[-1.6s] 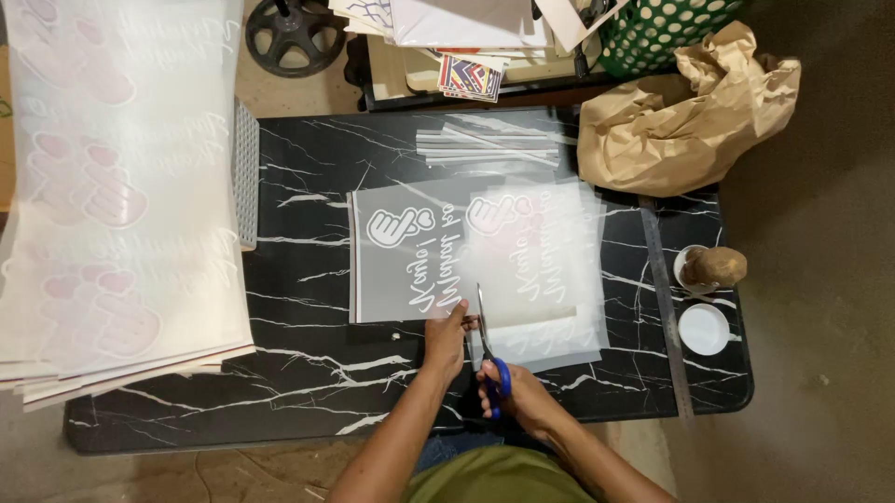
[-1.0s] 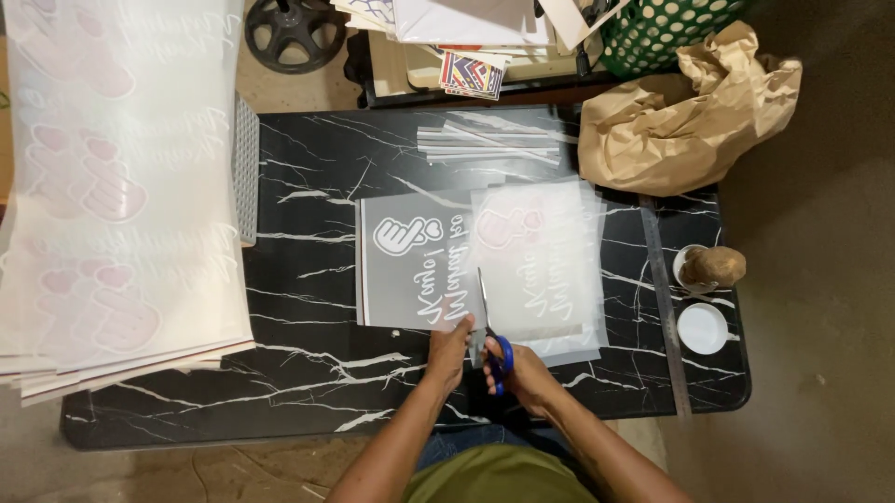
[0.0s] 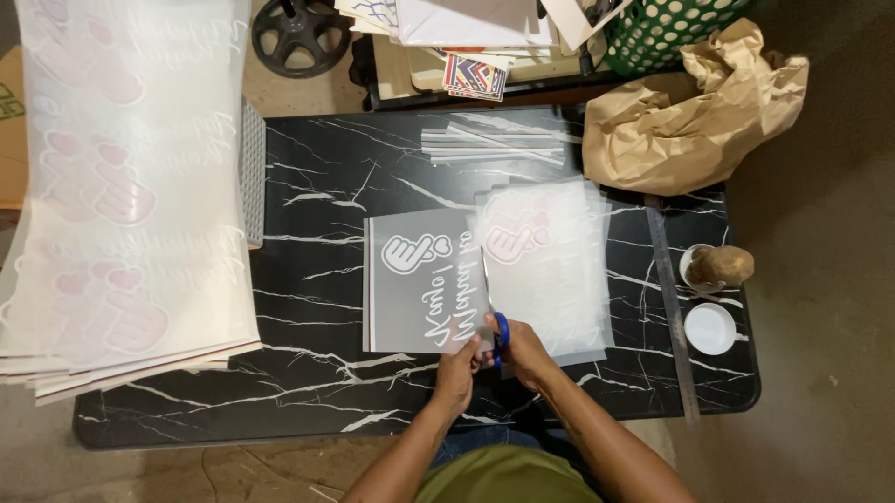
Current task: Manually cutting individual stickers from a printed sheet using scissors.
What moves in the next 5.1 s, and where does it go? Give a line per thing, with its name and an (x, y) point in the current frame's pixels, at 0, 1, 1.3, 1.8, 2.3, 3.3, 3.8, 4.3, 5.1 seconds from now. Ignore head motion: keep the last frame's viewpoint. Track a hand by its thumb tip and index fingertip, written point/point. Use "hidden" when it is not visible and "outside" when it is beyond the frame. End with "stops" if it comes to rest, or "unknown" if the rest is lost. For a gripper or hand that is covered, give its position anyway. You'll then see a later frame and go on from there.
blue-handled scissors: (494, 312) (492, 278) (484, 264) (485, 259) (576, 219) (497, 356) (496, 344) (495, 333) (497, 321)
translucent printed sticker sheet: (461, 277) (431, 286) (425, 283) (425, 291) (510, 267) (516, 259) (522, 270) (528, 273) (519, 276)
left hand: (478, 335)/(476, 321) (481, 345)/(473, 325) (477, 339)/(467, 317) (477, 345)/(471, 327) (459, 317)/(456, 302) (477, 310)/(466, 277) (479, 321)/(473, 286) (481, 332)/(476, 295) (478, 338)/(476, 301)
right hand: (487, 315)/(480, 333) (484, 282)/(477, 298) (476, 273)/(473, 285) (469, 276)/(474, 280) (556, 241)/(581, 241) (495, 367)/(490, 382) (498, 351)/(492, 369) (493, 339)/(488, 357) (491, 333)/(495, 344)

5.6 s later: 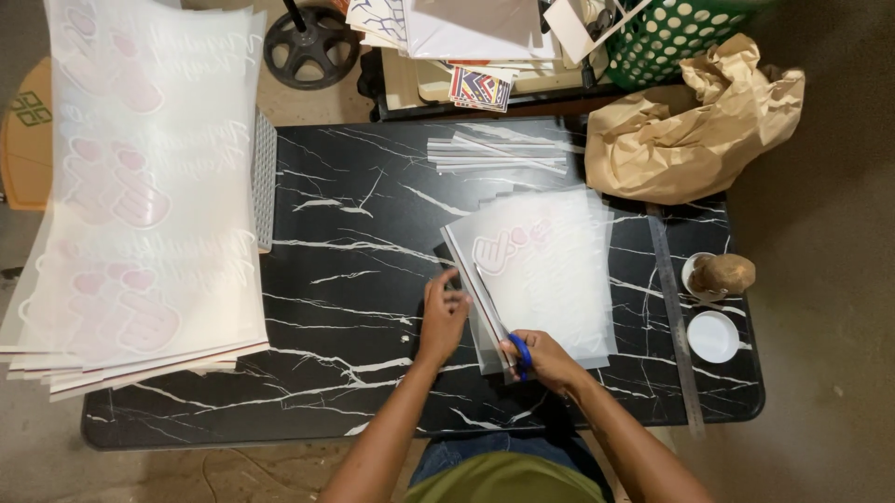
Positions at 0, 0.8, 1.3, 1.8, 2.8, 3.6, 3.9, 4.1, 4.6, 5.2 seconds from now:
blue-handled scissors: (508, 333) (497, 333) (485, 310) (526, 248) (554, 242) (573, 277) (564, 280) (557, 274) (524, 289) (531, 296)
translucent printed sticker sheet: (529, 281) (531, 295) (532, 303) (521, 295) stops
translucent printed sticker sheet: (152, 186) (152, 186) (152, 186) (152, 186) (152, 186) (152, 186) (152, 186) (152, 186) (166, 185) (166, 168)
thin film edge strip: (473, 286) (477, 312) (467, 309) (459, 208) (436, 195) (478, 108) (469, 145) stops
left hand: (470, 299)/(457, 269) (472, 298)/(466, 262) (467, 302)/(462, 267) (450, 215)/(427, 182) (428, 208)/(418, 170) (471, 132)/(448, 94) (451, 165)/(424, 142) (438, 170)/(415, 151) (256, 194)/(238, 198) (245, 169)/(227, 174)
right hand: (500, 342)/(499, 351) (491, 346)/(493, 359) (479, 321)/(478, 331) (506, 271)/(510, 273) (537, 258)/(539, 262) (555, 287)/(555, 290) (546, 290)/(546, 294) (542, 283)/(541, 292) (515, 306)/(513, 312) (519, 309)/(517, 318)

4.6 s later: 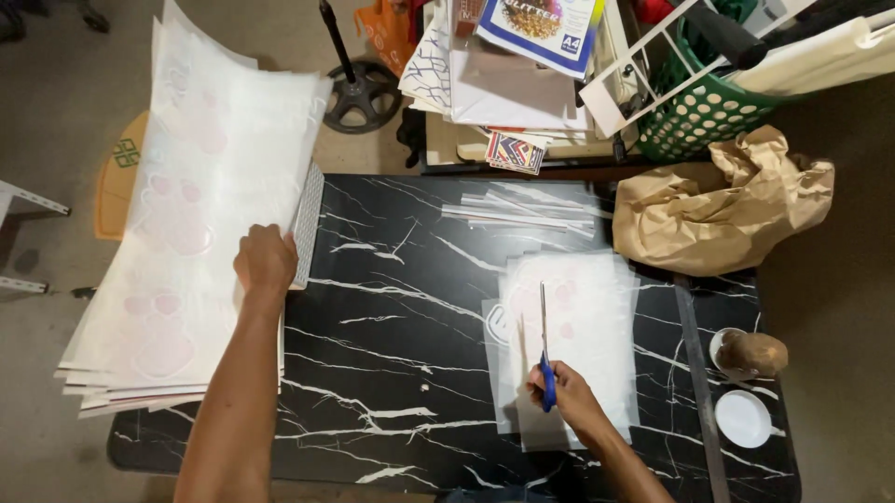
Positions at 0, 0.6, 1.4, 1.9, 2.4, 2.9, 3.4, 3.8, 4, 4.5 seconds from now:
blue-handled scissors: (544, 355) (550, 363) (602, 353) (630, 343) (649, 345) (540, 419) (525, 402) (523, 403) (527, 387) (529, 376)
translucent printed sticker sheet: (213, 224) (215, 209) (455, 317) (457, 309) (472, 307) (469, 302) (461, 311) (457, 312) (463, 320) (460, 333)
left hand: (292, 239)/(276, 241) (286, 216)/(270, 219) (426, 373)/(449, 358) (423, 357)/(398, 339) (477, 333)/(492, 339) (511, 340)/(508, 332) (502, 350)/(499, 334) (499, 351)/(500, 352) (501, 361)/(502, 356) (506, 375)/(508, 378)
right hand: (533, 372)/(530, 377) (538, 376)/(535, 384) (599, 344)/(582, 356) (604, 351)/(605, 351) (620, 355)/(631, 355) (541, 432)/(527, 448) (517, 413)/(521, 432) (522, 412)/(517, 428) (527, 393)/(517, 412) (526, 384)/(521, 402)

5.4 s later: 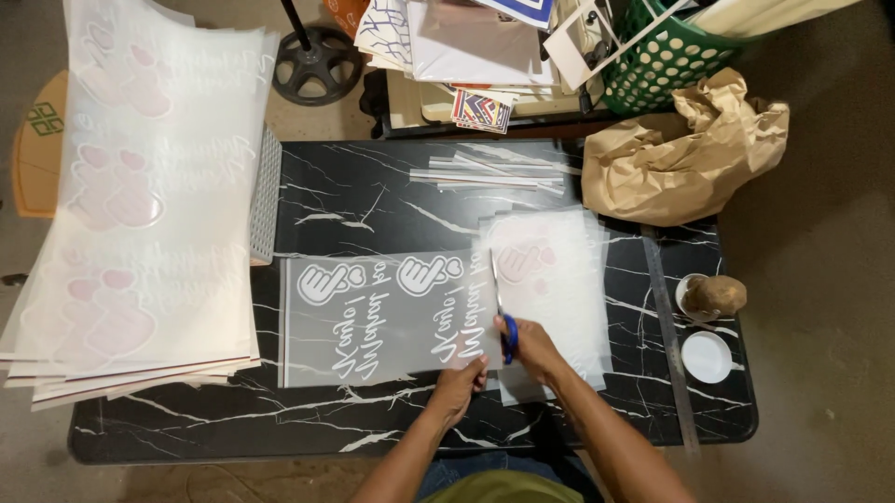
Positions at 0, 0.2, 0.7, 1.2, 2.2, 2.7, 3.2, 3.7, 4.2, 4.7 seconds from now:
blue-handled scissors: (502, 313) (498, 299) (547, 275) (542, 396) (496, 359) (496, 344) (493, 333) (491, 318) (487, 305) (562, 262)
translucent printed sticker sheet: (399, 316) (392, 316) (443, 306) (474, 278) (478, 291) (474, 298) (461, 303) (434, 307) (427, 313) (499, 291)
left hand: (486, 356)/(482, 342) (484, 357)/(470, 332) (422, 340)/(432, 333) (470, 318)/(463, 305) (474, 338)/(471, 324) (478, 347)/(477, 341) (478, 355)/(478, 344) (477, 357)/(470, 340) (475, 361)/(468, 343) (450, 338)/(437, 321)
right hand: (496, 316)/(498, 337) (491, 305)/(492, 322) (540, 296)/(536, 287) (547, 410)/(541, 429) (494, 364)/(487, 383) (491, 351)/(484, 367) (486, 338)/(479, 351) (484, 324)/(481, 338) (477, 313)/(473, 321) (545, 286)/(554, 284)

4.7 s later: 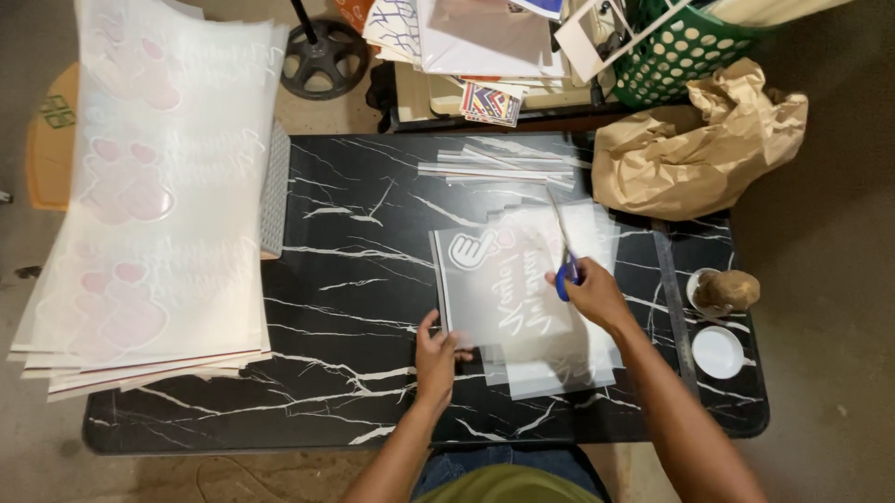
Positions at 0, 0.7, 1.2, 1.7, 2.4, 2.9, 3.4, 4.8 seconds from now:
blue-handled scissors: (566, 256) (498, 374) (496, 372) (498, 351) (498, 360) (492, 357) (492, 348) (553, 354)
translucent printed sticker sheet: (503, 285) (523, 274) (517, 278) (526, 294) (525, 300) (526, 312) (537, 321) (529, 327)
thin film edge strip: hidden hidden hidden hidden (473, 310) (472, 314) (478, 316) (482, 167)
left hand: (454, 333)/(441, 315) (477, 319)/(471, 292) (474, 325)/(463, 294) (483, 346)/(477, 311) (468, 310)/(463, 278) (473, 319)/(466, 284) (481, 331)/(475, 296) (467, 194)/(448, 161)
right hand: (549, 280)/(559, 278) (496, 380)/(488, 400) (490, 384)/(492, 398) (491, 356)/(488, 372) (493, 367)/(492, 385) (488, 363)/(487, 380) (487, 352)/(482, 367) (547, 370)/(541, 379)

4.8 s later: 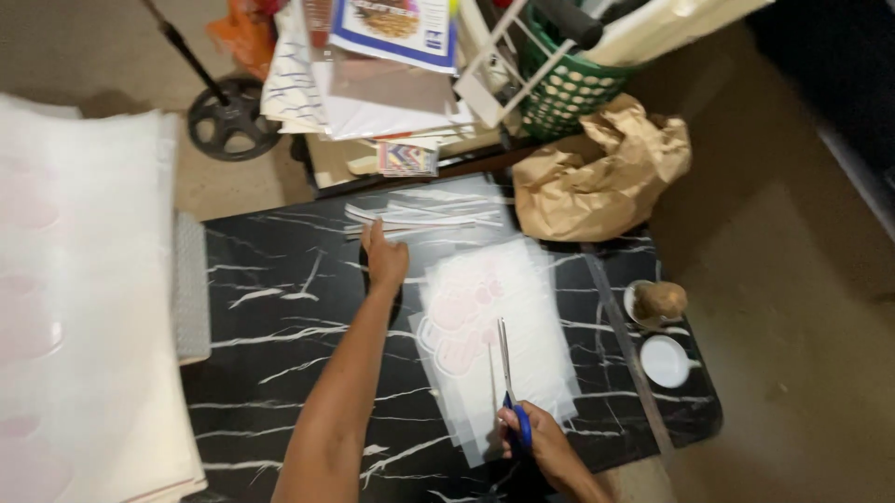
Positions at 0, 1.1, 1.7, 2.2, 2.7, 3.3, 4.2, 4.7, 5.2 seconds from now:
blue-handled scissors: (510, 395) (455, 416) (487, 358) (546, 348) (556, 340) (556, 336) (478, 430) (467, 418) (464, 403)
translucent printed sticker sheet: (77, 300) (59, 312) (261, 292) (401, 339) (389, 359) (386, 348) (398, 331) (387, 337) (399, 351)
left hand: (403, 243)/(377, 213) (167, 295)/(142, 304) (338, 325)/(359, 307) (375, 408)/(390, 386) (354, 430)/(365, 391) (365, 414)/(373, 404) (446, 356)/(444, 345) (436, 361)/(436, 360) (443, 385)/(436, 372)
right hand: (507, 414)/(503, 423) (451, 441)/(456, 444) (490, 363)/(470, 379) (549, 343)/(530, 360) (552, 338)/(542, 358) (536, 357)/(536, 352) (487, 440)/(474, 459) (466, 431)/(463, 442) (464, 412)/(459, 425)

